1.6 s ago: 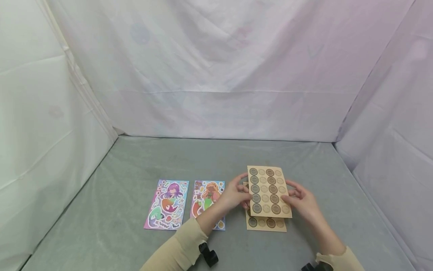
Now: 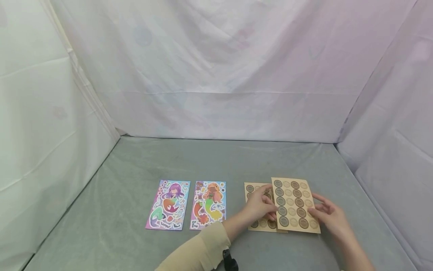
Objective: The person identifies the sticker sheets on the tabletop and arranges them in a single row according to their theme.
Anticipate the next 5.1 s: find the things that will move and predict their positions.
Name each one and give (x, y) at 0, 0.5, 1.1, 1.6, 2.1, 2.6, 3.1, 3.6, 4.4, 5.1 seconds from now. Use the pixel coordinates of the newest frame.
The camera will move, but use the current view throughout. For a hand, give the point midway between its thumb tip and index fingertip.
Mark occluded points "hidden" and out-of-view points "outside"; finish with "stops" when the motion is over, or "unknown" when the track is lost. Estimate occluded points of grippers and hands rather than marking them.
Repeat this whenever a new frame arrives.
brown sheet of round stickers: (295, 205) (298, 207) (303, 208) stops
left hand: (278, 198) (283, 200) (286, 202) (287, 203) (286, 203) (287, 203) (287, 203) (287, 203) (287, 203) (286, 197)
right hand: (313, 203) (317, 205) (321, 206) (322, 207) (321, 208) (321, 209) (321, 208) (321, 208) (320, 207) (319, 202)

